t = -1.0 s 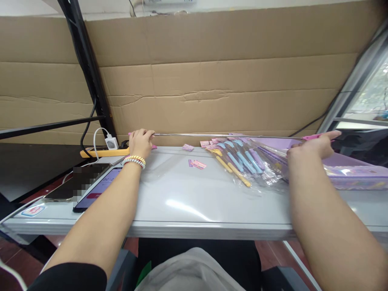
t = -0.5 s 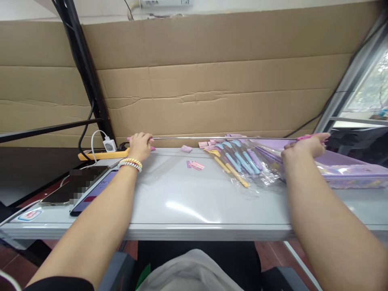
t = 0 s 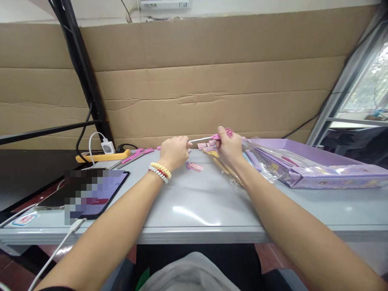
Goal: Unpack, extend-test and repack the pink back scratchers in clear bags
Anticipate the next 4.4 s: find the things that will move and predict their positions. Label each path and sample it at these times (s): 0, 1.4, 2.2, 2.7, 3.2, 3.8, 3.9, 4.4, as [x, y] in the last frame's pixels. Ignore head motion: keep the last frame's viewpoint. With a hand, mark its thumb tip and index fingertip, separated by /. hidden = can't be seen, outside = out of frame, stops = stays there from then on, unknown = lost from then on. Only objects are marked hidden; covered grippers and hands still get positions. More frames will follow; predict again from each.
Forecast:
pink telescopic back scratcher: [200, 140] [208, 149] [211, 150] [213, 152] [199, 162] [211, 158] [211, 157] [230, 153]
pink handle grip: [170, 145] hidden hidden hidden hidden [176, 153] [175, 152] [154, 148]
left hand: [187, 143]/[186, 146] [200, 154]/[198, 158] [199, 161]/[201, 158] [196, 158]/[196, 157] [184, 158]/[181, 162] [179, 153]/[174, 158] [178, 153]/[173, 158] [158, 148]/[156, 153]

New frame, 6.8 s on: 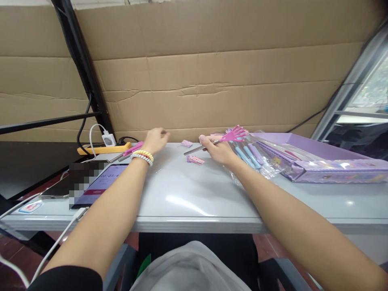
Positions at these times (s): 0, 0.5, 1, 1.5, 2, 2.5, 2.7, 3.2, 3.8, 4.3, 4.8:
pink telescopic back scratcher: [215, 142] [219, 135] [180, 137] [189, 144] [185, 145] [151, 152] [144, 153] [140, 151] [137, 152] stops
left hand: [169, 136]/[167, 136] [198, 145]/[203, 144] [179, 140]/[181, 141] [186, 145]/[188, 145] [187, 147]/[190, 146] [156, 150]/[157, 148] [152, 149]/[150, 147] [152, 149]/[148, 147] [157, 151]/[153, 148] [165, 151]/[161, 151] [173, 158]/[170, 155]
right hand: [200, 136]/[208, 149] [205, 130]/[206, 146] [207, 130]/[209, 136] [206, 135]/[211, 140] [204, 137]/[210, 144] [202, 142]/[205, 150] [200, 144]/[204, 152] [197, 147]/[204, 155] [197, 150]/[203, 156] [208, 149]/[210, 151] [220, 154]/[222, 152]

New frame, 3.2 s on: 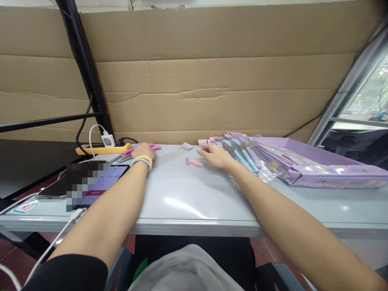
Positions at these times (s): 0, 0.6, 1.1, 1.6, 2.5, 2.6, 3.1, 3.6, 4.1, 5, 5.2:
long clear plastic bag: [164, 162] [164, 162] [164, 162] [164, 162] [164, 159] [171, 157] [176, 175] [189, 158] [185, 160] [187, 162] [189, 165]
small purple label card: [187, 146] [187, 146] [187, 146] [186, 147] [185, 137] [194, 129] [199, 160] [217, 119] [188, 167] [186, 165] [192, 173]
left hand: [152, 151]/[148, 148] [156, 153]/[152, 149] [164, 153]/[160, 153] [172, 160]/[169, 157] [175, 150]/[171, 152] [180, 148]/[177, 150] [194, 164]/[190, 163] [197, 159]/[191, 157] [187, 140]/[188, 144] [186, 147]/[183, 152] [186, 148]/[183, 142]
right hand: [197, 150]/[203, 157] [197, 152]/[202, 159] [207, 152]/[209, 154] [219, 157]/[220, 155] [211, 153]/[216, 155] [207, 148]/[212, 152] [208, 141]/[212, 140] [210, 132]/[202, 143] [203, 156]/[198, 145] [198, 164]/[189, 147] [198, 164]/[188, 148]

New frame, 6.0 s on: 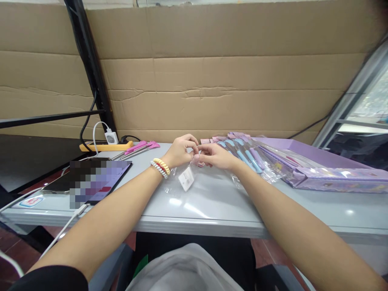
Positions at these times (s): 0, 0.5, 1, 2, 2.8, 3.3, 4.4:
long clear plastic bag: [184, 172] [185, 145] [210, 198] [219, 214] [210, 214] [190, 212] [168, 204]
small purple label card: [186, 179] [205, 136] [202, 144] [200, 143] [199, 149] [198, 151] [201, 151]
left hand: [194, 152]/[197, 155] [182, 148]/[184, 149] [206, 156]/[203, 161] [200, 147]/[197, 154] [197, 155]/[199, 150] [196, 153]/[199, 149] [199, 149]/[196, 144]
right hand: [195, 158]/[193, 158] [198, 155]/[195, 152] [197, 151]/[200, 154] [201, 149]/[202, 140] [205, 153]/[199, 148] [204, 153]/[199, 148] [205, 144]/[211, 152]

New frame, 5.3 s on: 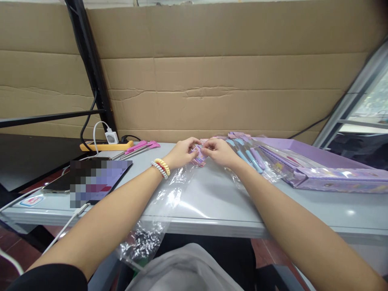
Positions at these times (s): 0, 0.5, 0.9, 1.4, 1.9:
long clear plastic bag: [165, 202] [174, 199] [173, 201] [172, 205] [172, 205]
small purple label card: [199, 152] [203, 150] [205, 149] [209, 145] [207, 156]
right hand: [202, 149]/[203, 153] [206, 144]/[208, 147] [207, 143]/[210, 147] [212, 140]/[215, 145] [211, 154]/[214, 156]

